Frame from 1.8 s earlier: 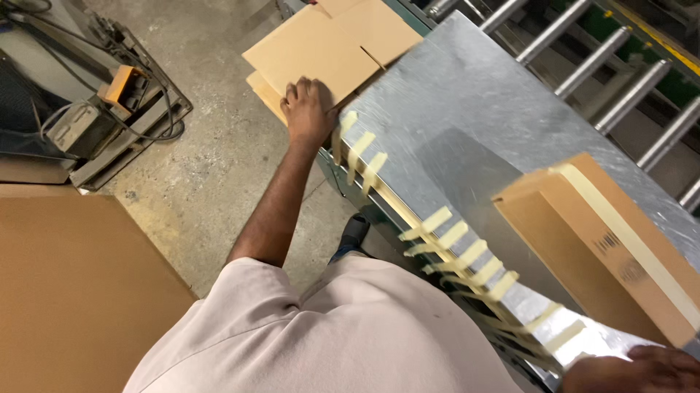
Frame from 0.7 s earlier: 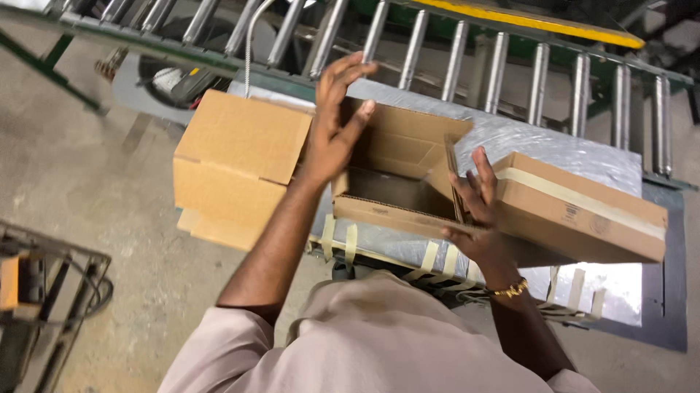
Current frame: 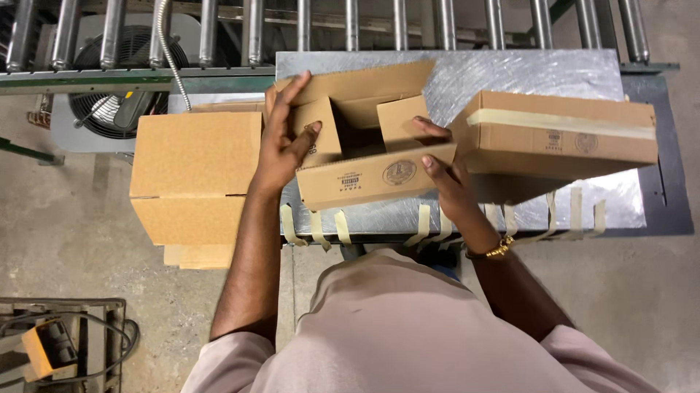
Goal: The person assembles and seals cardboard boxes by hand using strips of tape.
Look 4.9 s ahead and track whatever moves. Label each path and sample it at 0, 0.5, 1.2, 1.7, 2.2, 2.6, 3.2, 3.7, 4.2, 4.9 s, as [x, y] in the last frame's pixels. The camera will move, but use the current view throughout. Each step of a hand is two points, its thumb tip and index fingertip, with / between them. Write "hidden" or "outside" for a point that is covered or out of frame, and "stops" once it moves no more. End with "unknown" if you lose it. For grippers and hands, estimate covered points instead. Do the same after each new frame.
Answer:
wide tan cardboard box: [366, 142] [368, 149] [374, 147] [365, 143] [370, 149] [372, 163] [367, 153] [371, 149] [371, 147] [376, 145]
strip of masking tape: [510, 222] [510, 222] [510, 222] [534, 247] [570, 229] [371, 131] [350, 136] [345, 125] [351, 129] [368, 123]
left hand: [321, 128]/[302, 78] [345, 159]/[328, 150] [335, 149]/[318, 145] [330, 143]/[311, 141] [342, 151]/[322, 149] [341, 152]/[322, 155] [309, 131]/[282, 122] [285, 137]/[273, 138] [298, 140]/[273, 141] [330, 137]/[305, 143]
right hand: [420, 156]/[421, 128] [421, 145]/[443, 121] [509, 247]/[511, 236] [534, 259]/[535, 262] [606, 280]/[596, 245] [380, 135]/[364, 124] [380, 140]/[362, 132] [403, 109]/[389, 95] [400, 112]/[397, 104] [410, 111]/[404, 97]

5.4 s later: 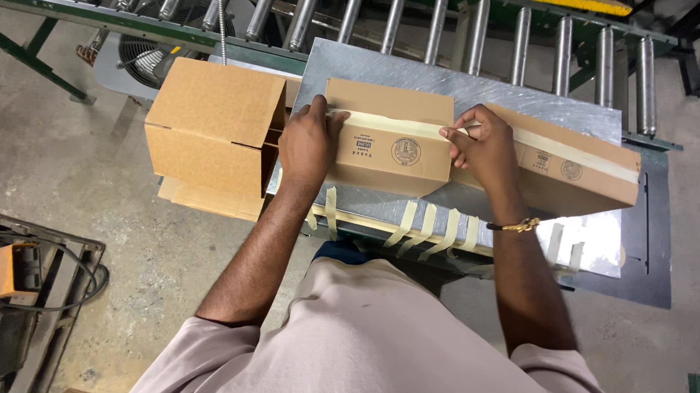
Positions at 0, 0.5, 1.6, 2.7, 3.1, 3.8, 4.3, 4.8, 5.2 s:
wide tan cardboard box: [388, 136] [387, 137] [384, 140] [385, 132] [371, 115] [365, 52] [366, 54] [350, 58] [350, 58]
small golden-brown cardboard box: [213, 129] [213, 129] [213, 129] [213, 129] [213, 129] [213, 129] [213, 129] [225, 132] [164, 122]
left hand: [347, 116]/[324, 115] [345, 118]/[323, 114] [325, 113]/[329, 120] [336, 180]/[299, 107] [274, 117]/[305, 94] [311, 43]/[313, 31] [316, 57]/[317, 45] [183, 108]/[166, 120] [180, 199]/[181, 196]
right hand: [444, 132]/[454, 127] [450, 128]/[457, 137] [437, 125]/[439, 125] [488, 157]/[452, 129] [443, 109]/[425, 98] [436, 63]/[434, 49] [425, 75]/[451, 56] [268, 140]/[276, 141] [297, 153]/[321, 128]

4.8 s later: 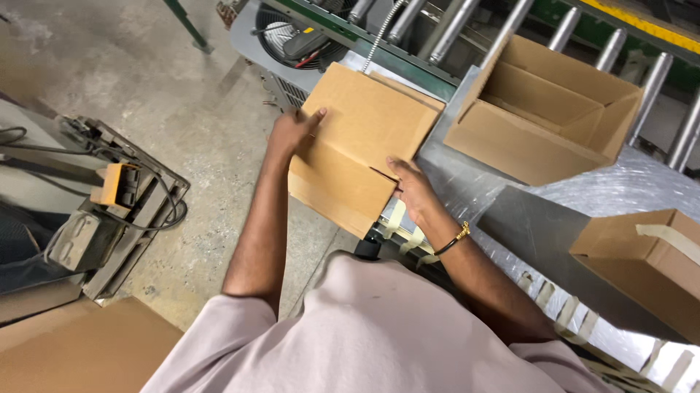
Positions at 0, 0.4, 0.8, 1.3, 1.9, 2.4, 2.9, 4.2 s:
small golden-brown cardboard box: [359, 144] [353, 160] [521, 234] [595, 276] [596, 241] [587, 234] [563, 226] [541, 242]
strip of masking tape: [416, 236] [416, 236] [416, 236] [416, 236] [416, 236] [416, 236] [416, 236] [667, 268]
left hand: [327, 110]/[302, 112] [356, 250]/[353, 244] [533, 361]/[535, 363] [491, 302]/[495, 304] [516, 281]/[545, 230] [541, 228]/[585, 156] [435, 202]/[431, 211] [662, 270]/[641, 270]
right hand: [392, 159]/[395, 158] [444, 203]/[472, 180] [538, 358]/[567, 277] [522, 317]/[589, 326] [574, 322]/[659, 259] [579, 254]/outside [602, 246]/[611, 219] [595, 243]/[586, 237]

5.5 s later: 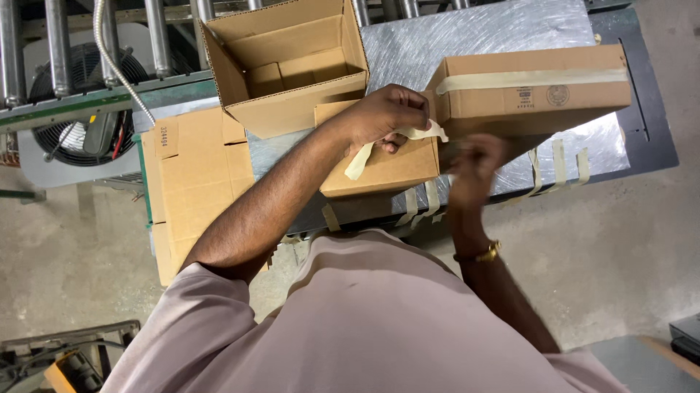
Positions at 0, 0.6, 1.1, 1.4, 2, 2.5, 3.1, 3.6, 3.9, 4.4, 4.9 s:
small golden-brown cardboard box: [377, 153] [375, 155] [376, 143] [373, 142] [374, 142] [389, 168] outside [255, 3] [249, 24] [297, 55] [283, 69]
strip of masking tape: [394, 136] [368, 143] [368, 139] [363, 135] [371, 137] [380, 219] hidden hidden hidden hidden hidden
left hand: [433, 126]/[425, 126] [413, 140]/[403, 141] [339, 151]/[335, 137] [319, 139]/[318, 129] [318, 142]/[303, 131] [269, 217]/[310, 168] outside [166, 59]/[146, 4] [153, 66]/outside [234, 86]/[222, 41] [242, 84]/[239, 59]
right hand: [465, 143]/[470, 136] [414, 151]/[430, 102] [412, 149]/[423, 101] [409, 148]/[419, 105] [410, 149]/[425, 100] [483, 167]/[456, 163] [308, 20]/outside [300, 57]/outside outside [347, 21]/[346, 2] [488, 161]/[478, 64]

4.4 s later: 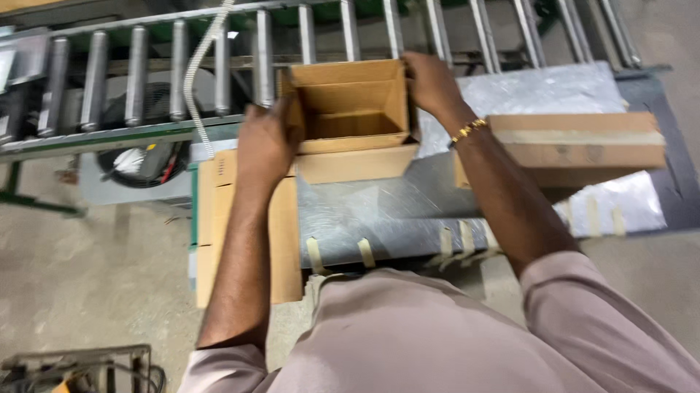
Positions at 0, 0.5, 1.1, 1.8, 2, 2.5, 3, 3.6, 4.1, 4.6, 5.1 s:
small golden-brown cardboard box: [350, 107] [337, 118] [358, 155] [358, 155] [358, 155] [353, 138] [356, 139] [355, 142] [356, 144] [362, 140] [362, 140]
tall taped cardboard box: [563, 147] [559, 149] [602, 61] [379, 72] [390, 75] [430, 50] [394, 59] [388, 69] [358, 81] [365, 109] [365, 109]
narrow brown cardboard box with printed number: [246, 227] [246, 227] [246, 227] [246, 227] [246, 227] [246, 227] [246, 227] [246, 227] [246, 227] [246, 227] [262, 220]
left hand: [296, 130]/[292, 93] [301, 129]/[302, 108] [356, 165]/[322, 105] [339, 114]/[255, 29] [348, 112]/[285, 29] [318, 134]/[317, 88] [296, 120]/[296, 81] [292, 125]/[290, 82] [295, 126]/[293, 84] [270, 109]/[267, 90] [236, 262]/[212, 258]
right hand: [396, 81]/[396, 66] [525, 211]/[514, 123] [562, 111]/[581, 50] [417, 45]/outside [427, 51]/outside [485, 12]/outside [452, 22]/[459, 3] [433, 37]/outside [383, 124]/[383, 90] [452, 75]/[463, 26] [418, 187]/[417, 188]

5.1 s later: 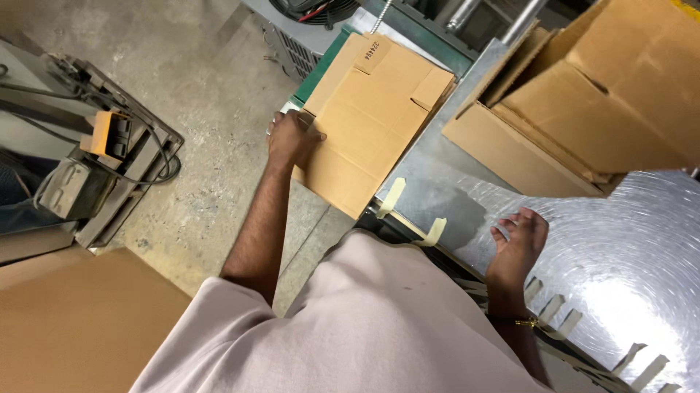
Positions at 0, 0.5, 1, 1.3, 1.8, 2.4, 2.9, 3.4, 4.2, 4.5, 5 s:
narrow brown cardboard box with printed number: [370, 122] [370, 122] [352, 198] outside outside outside outside outside [682, 301] [668, 302] [679, 312]
left hand: [319, 138]/[303, 117] [333, 139]/[309, 115] [204, 276]/[212, 237] outside [678, 318]/outside [678, 267]/[692, 239] [636, 232]/[681, 214] [633, 239]/[667, 225] [476, 282]/[481, 299] [583, 373]/[566, 354] [577, 378]/[574, 378]
right hand: [531, 214]/[525, 213] [504, 201]/[493, 201] [589, 325]/[581, 303] outside outside outside outside outside outside outside outside

